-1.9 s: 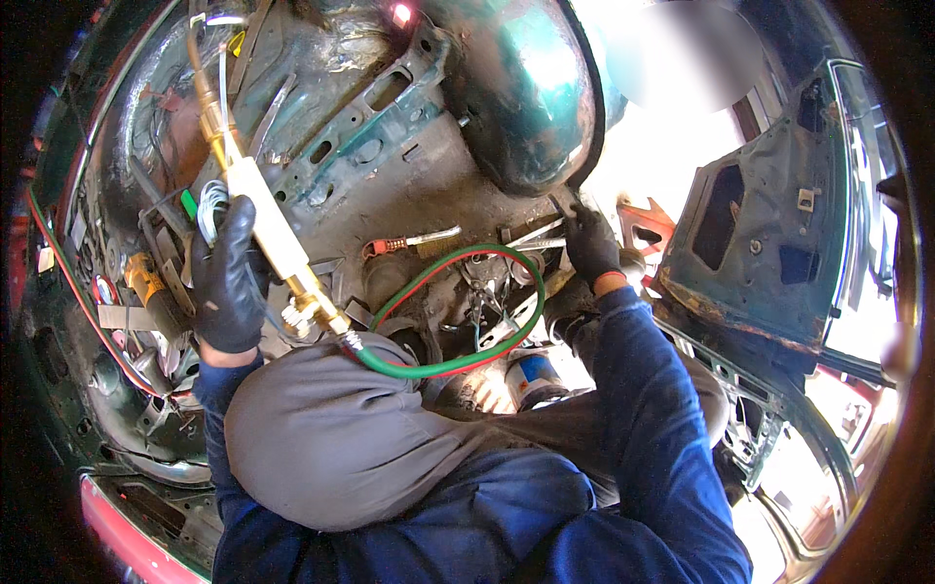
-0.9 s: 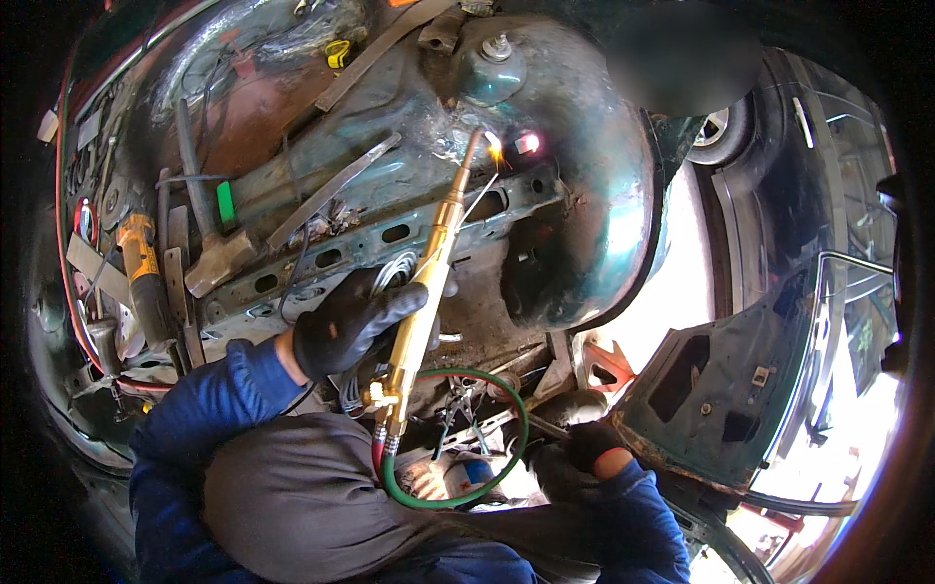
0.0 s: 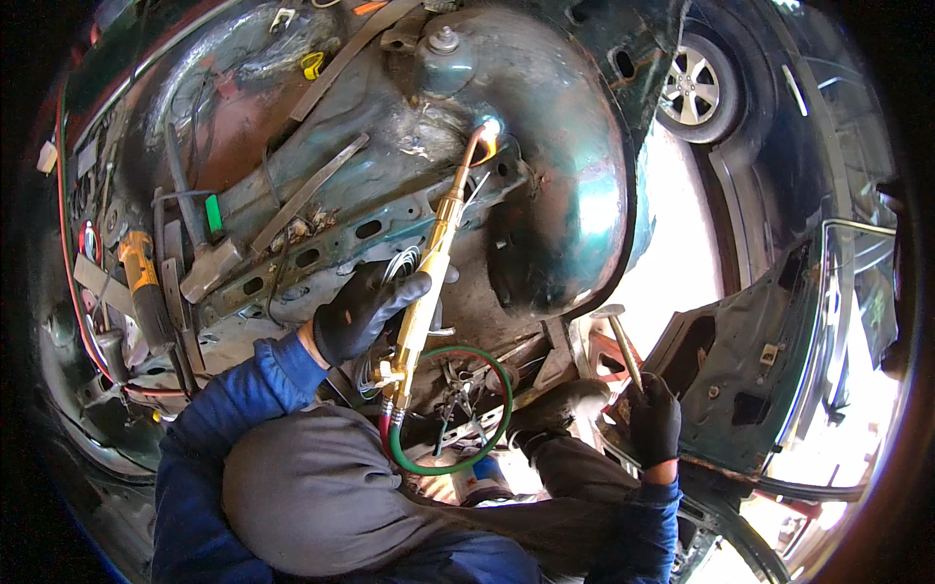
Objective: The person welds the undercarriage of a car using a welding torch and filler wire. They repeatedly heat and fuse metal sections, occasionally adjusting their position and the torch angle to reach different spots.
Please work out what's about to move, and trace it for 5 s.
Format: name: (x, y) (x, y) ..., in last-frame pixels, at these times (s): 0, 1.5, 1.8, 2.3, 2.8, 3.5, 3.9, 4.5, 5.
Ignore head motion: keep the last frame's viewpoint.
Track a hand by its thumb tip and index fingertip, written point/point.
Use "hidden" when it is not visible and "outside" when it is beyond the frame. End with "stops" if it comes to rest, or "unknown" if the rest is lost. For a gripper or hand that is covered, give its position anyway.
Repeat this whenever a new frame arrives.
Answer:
brass welding torch with hoses: (435, 263) (309, 241) (307, 238) (309, 240) (310, 238) (311, 235) (314, 238) (315, 236) (292, 234)
coil of silver filler wire: (392, 285) (282, 291) (280, 287) (282, 291) (284, 290) (285, 286) (286, 286) (287, 287) (261, 285)
small body hammer: (625, 347) (500, 169) (504, 161) (498, 157) (493, 167) (495, 161) (499, 163) (496, 198) (557, 365)
left hand: (433, 280)/(447, 276) (304, 280)/(341, 268) (305, 277)/(342, 264) (306, 282)/(340, 267) (307, 280)/(342, 267) (308, 278)/(343, 265) (312, 277)/(344, 263) (312, 280)/(335, 261) (283, 259)/(316, 244)
right hand: (634, 391)/(640, 387) (587, 202)/(540, 167) (592, 200)/(548, 162) (578, 202)/(539, 166) (578, 214)/(534, 176) (571, 206)/(533, 168) (577, 207)/(535, 169) (577, 246)/(541, 207) (577, 400)/(581, 381)

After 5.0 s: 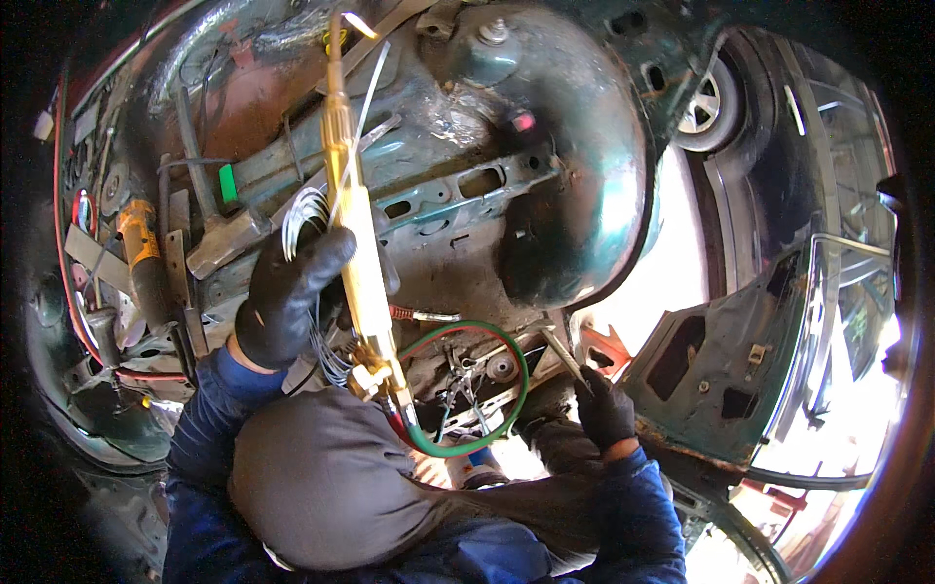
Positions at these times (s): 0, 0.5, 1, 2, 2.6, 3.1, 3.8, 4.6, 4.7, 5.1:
brass welding torch with hoses: (349, 204) (465, 136) (655, 382) (708, 397) (772, 417) (817, 275) (817, 179) (632, 195) (629, 196) (620, 200)
coil of silver filler wire: (310, 255) (344, 348) (582, 451) (535, 492) outside (459, 417) (515, 264) (499, 251) (499, 251) (498, 242)
left hand: (344, 229)/(368, 218) (457, 116)/(458, 108) (665, 432)/(636, 396) (646, 501)/(635, 453) unknown
right hand: (582, 389)/(586, 371) (553, 378)/(560, 359) (686, 495)/(635, 427) (607, 580)/(627, 558) outside/(686, 499) (704, 496)/(720, 488) (778, 437)/(814, 399) (684, 355)/(701, 261) (681, 357)/(697, 266) (669, 354)/(684, 268)

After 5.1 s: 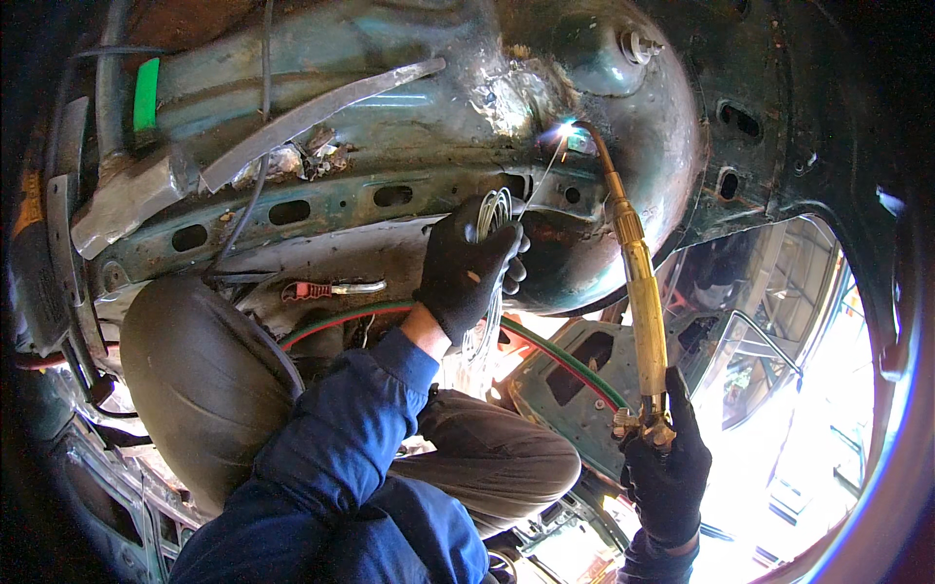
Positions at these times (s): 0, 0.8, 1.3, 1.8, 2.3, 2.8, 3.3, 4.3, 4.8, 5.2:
brass welding torch with hoses: (640, 277) (642, 279) (647, 297) (643, 312) (619, 316) (558, 308) (629, 388) (691, 538) (659, 520) (651, 420)
coil of silver filler wire: (494, 263) (494, 264) (496, 281) (501, 280) (497, 277) (476, 285) (415, 258) hidden hidden hidden
left hand: (519, 225)/(517, 222) (520, 227)/(519, 225) (525, 241)/(520, 234) (526, 247)/(526, 233) (524, 243)/(516, 237) (506, 255)/(497, 255) (463, 200)/(444, 183) (215, 387)/(205, 355) (209, 407)/(205, 363) (432, 303)/(479, 288)
right hand: (633, 439)/(671, 371) (634, 444)/(670, 375) (629, 456)/(668, 389) (603, 461)/(648, 409) (568, 457)/(617, 407) (523, 443)/(571, 396) (528, 522)/(578, 470) outside/(602, 571) (577, 582)/(606, 535) (568, 520)/(587, 473)

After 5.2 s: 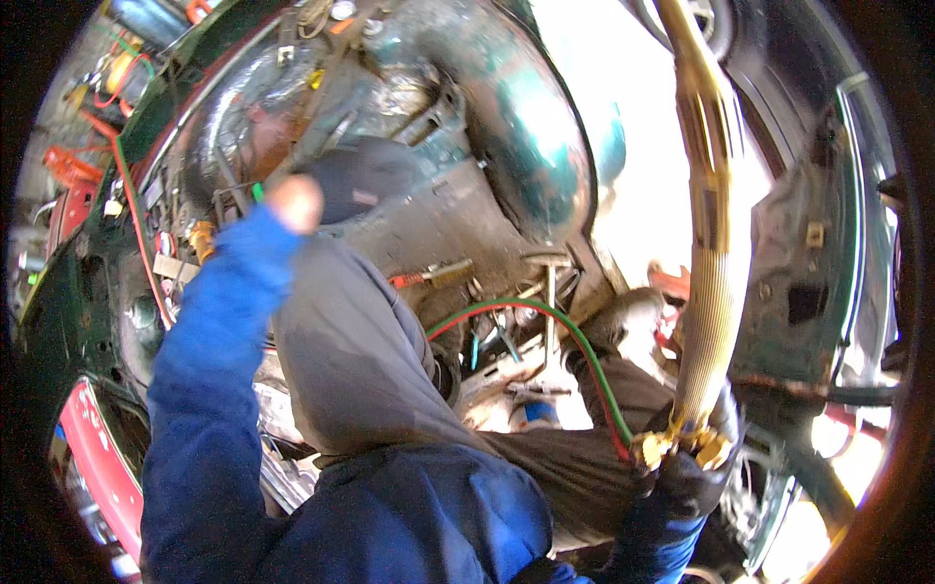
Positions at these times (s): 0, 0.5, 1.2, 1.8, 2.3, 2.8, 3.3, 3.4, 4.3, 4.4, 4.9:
brass welding torch with hoses: (719, 204) (722, 241) (676, 193) (646, 163) (612, 155) (615, 152) (570, 162) (547, 162) (500, 167) (500, 159) (515, 159)
long steel wrench: hidden hidden hidden (398, 199) (386, 125) stops
left hand: (392, 212)/(421, 189) (536, 316)/(527, 303) (514, 312)/(512, 303) (378, 228)/(375, 231) (374, 152)/(369, 154) (374, 153)/(368, 154) (379, 158)/(375, 156) (379, 158)/(376, 156) (387, 156)/(382, 162) (384, 154)/(379, 159) (382, 155)/(379, 154)
right hand: (663, 427)/(704, 351) (636, 348)/(665, 299) (621, 324)/(652, 278) (615, 338)/(649, 284) (598, 334)/(633, 282) (602, 334)/(634, 285) (574, 314)/(604, 260) (557, 306)/(584, 247) (504, 275)/(520, 227) (506, 267)/(518, 208) (518, 271)/(534, 217)

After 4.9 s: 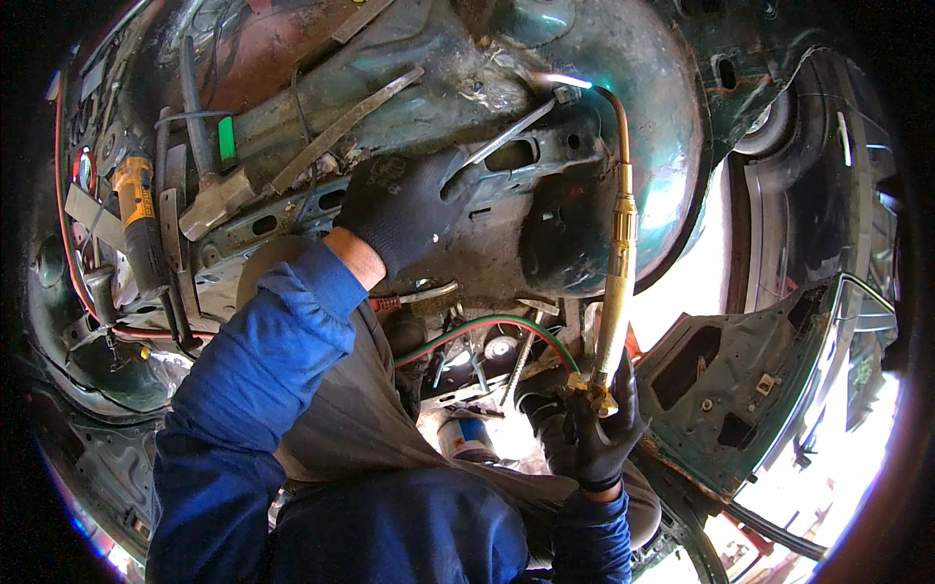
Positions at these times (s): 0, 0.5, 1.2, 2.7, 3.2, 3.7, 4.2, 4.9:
brass welding torch with hoses: (622, 272) (595, 265) (567, 257) (560, 248) stops
long steel wrench: (497, 142) (493, 143) (483, 142) (475, 135) stops
left hand: (475, 177)/(460, 164) (469, 175)/(461, 158) (452, 171)/(445, 158) (449, 159)/(438, 149) (448, 161)/(438, 150) (444, 164)/(431, 147) stops
right hand: (580, 393)/(616, 345) (560, 388)/(591, 340) (551, 379)/(587, 332) (548, 371)/(585, 320) stops

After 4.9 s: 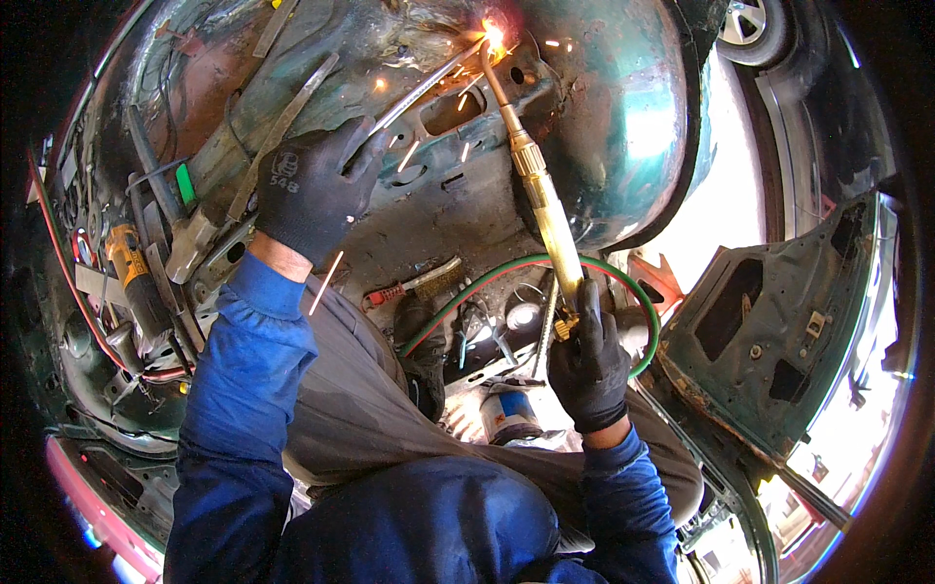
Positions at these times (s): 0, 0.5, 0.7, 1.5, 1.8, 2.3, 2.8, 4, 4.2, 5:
brass welding torch with hoses: (545, 199) (559, 207) (629, 241) (646, 206) (640, 209) (620, 198) (551, 196) (707, 320) (732, 326) (729, 402)
long steel wrench: (408, 101) (409, 104) (424, 100) (434, 104) (428, 103) (433, 104) (411, 116) (329, 111) stops
left hand: (378, 145)/(362, 131) (384, 148)/(371, 130) (397, 144)/(390, 131) (418, 143)/(405, 148) (409, 149)/(397, 158) (422, 144)/(413, 145) (397, 159)/(390, 160) (247, 297)/(254, 291) (248, 353)/(250, 338) (337, 370)/(339, 354)
right hand: (566, 339)/(588, 278) (567, 375)/(602, 323) (598, 413)/(642, 362) (619, 395)/(665, 321) (621, 390)/(657, 325) (597, 382)/(652, 312) (555, 375)/(604, 308) (626, 471)/(662, 425) (639, 478)/(677, 430) (636, 514)/(678, 482)

